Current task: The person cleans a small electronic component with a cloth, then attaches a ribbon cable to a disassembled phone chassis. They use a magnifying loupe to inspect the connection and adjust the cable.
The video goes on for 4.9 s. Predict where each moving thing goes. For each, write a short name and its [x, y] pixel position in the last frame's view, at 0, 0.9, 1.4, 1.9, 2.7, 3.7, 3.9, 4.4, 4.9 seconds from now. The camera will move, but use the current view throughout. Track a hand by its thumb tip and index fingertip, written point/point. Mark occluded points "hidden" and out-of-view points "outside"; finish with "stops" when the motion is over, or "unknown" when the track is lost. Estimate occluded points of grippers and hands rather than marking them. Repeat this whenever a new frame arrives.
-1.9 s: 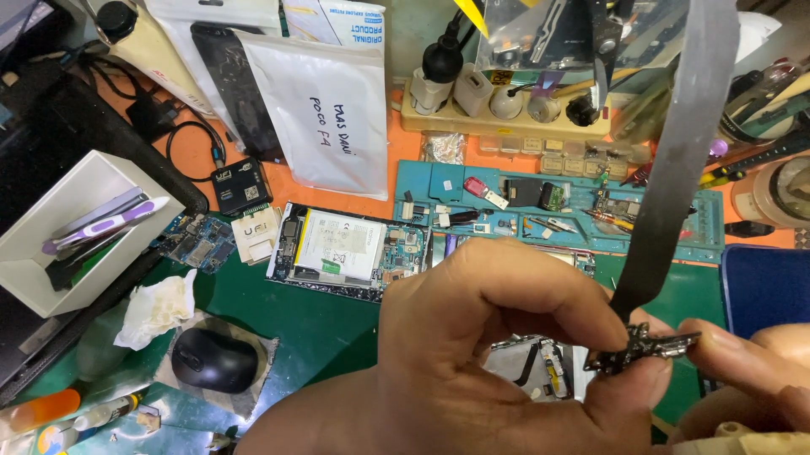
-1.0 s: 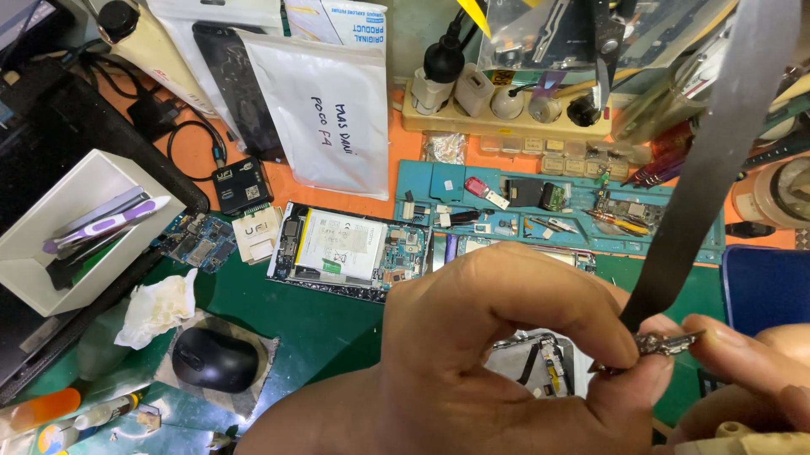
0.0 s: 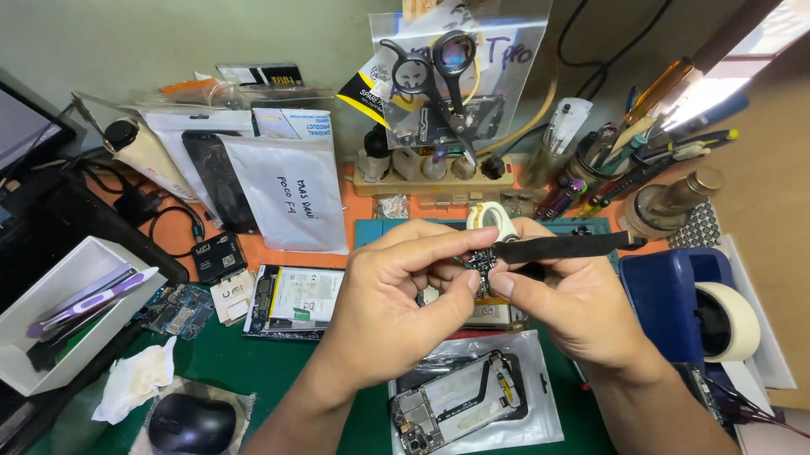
small black circuit board with ribbon cable: [482, 264] [486, 268] [484, 265] [487, 267] [487, 263] [466, 257] [472, 267] [474, 280] [473, 282]
cream magnifying loupe: [490, 224] [490, 223] [486, 224] [484, 223] [482, 224] [529, 319] [539, 324] [548, 329] [548, 331]
left hand: [474, 281]/[493, 234] [476, 280]/[497, 240] [478, 280]/[496, 237] [478, 281]/[497, 241] [477, 280]/[490, 237] [471, 280]/[430, 249] [480, 294]/[437, 261] [481, 308]/[435, 270] [484, 311]/[435, 273]
right hand: [497, 279]/[489, 270] [494, 282]/[500, 281] [497, 287]/[493, 274] [498, 287]/[494, 272] [500, 285]/[493, 274] [512, 354]/[563, 286] [520, 364]/[575, 294] [524, 372]/[579, 291] [524, 378]/[583, 296]

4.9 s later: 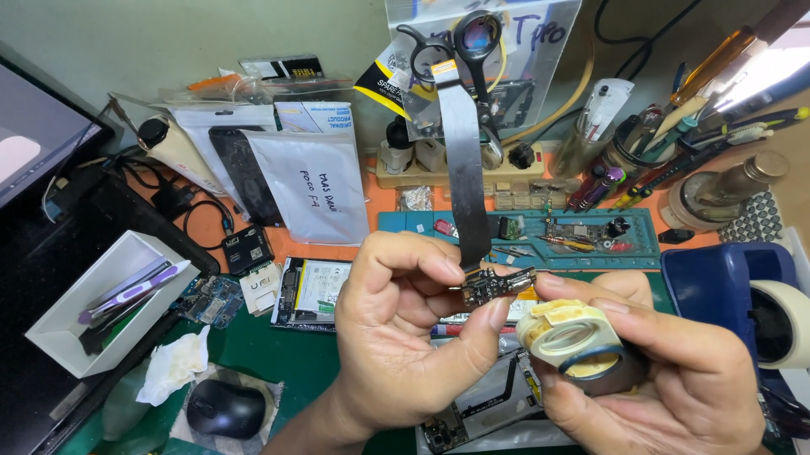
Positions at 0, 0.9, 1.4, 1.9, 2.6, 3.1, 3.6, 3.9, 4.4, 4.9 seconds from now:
small black circuit board with ribbon cable: [491, 286] [494, 289] [495, 291] [497, 295] stops
cream magnifying loupe: [573, 340] [576, 343] [580, 348] [578, 348] [582, 356] [590, 364] [590, 364] [589, 365] stops
right hand: [546, 388]/[614, 304] [548, 396]/[616, 307] [548, 399]/[614, 312] [547, 397]/[616, 316] [558, 404]/[615, 314] [556, 406]/[578, 294] [548, 406]/[571, 292] [551, 407]/[568, 290] [562, 425]/[568, 299] [580, 439]/[569, 305]

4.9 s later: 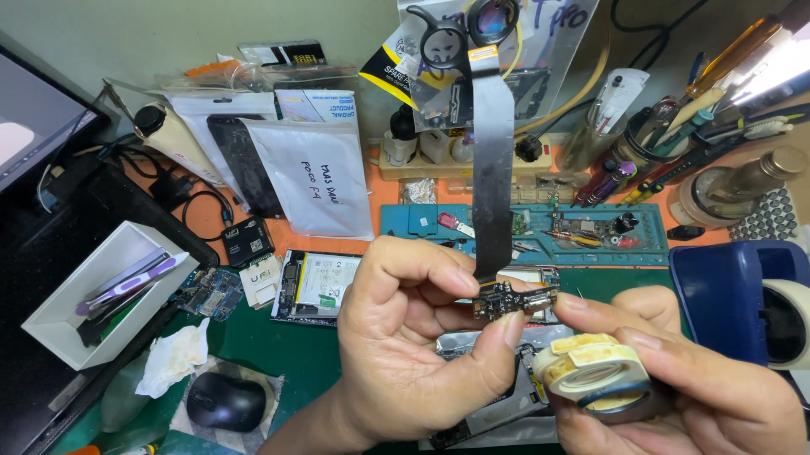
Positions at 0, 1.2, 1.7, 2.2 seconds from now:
right hand: [587, 443]/[578, 305] [579, 424]/[584, 298] [588, 435]/[590, 296] [577, 424]/[588, 300]

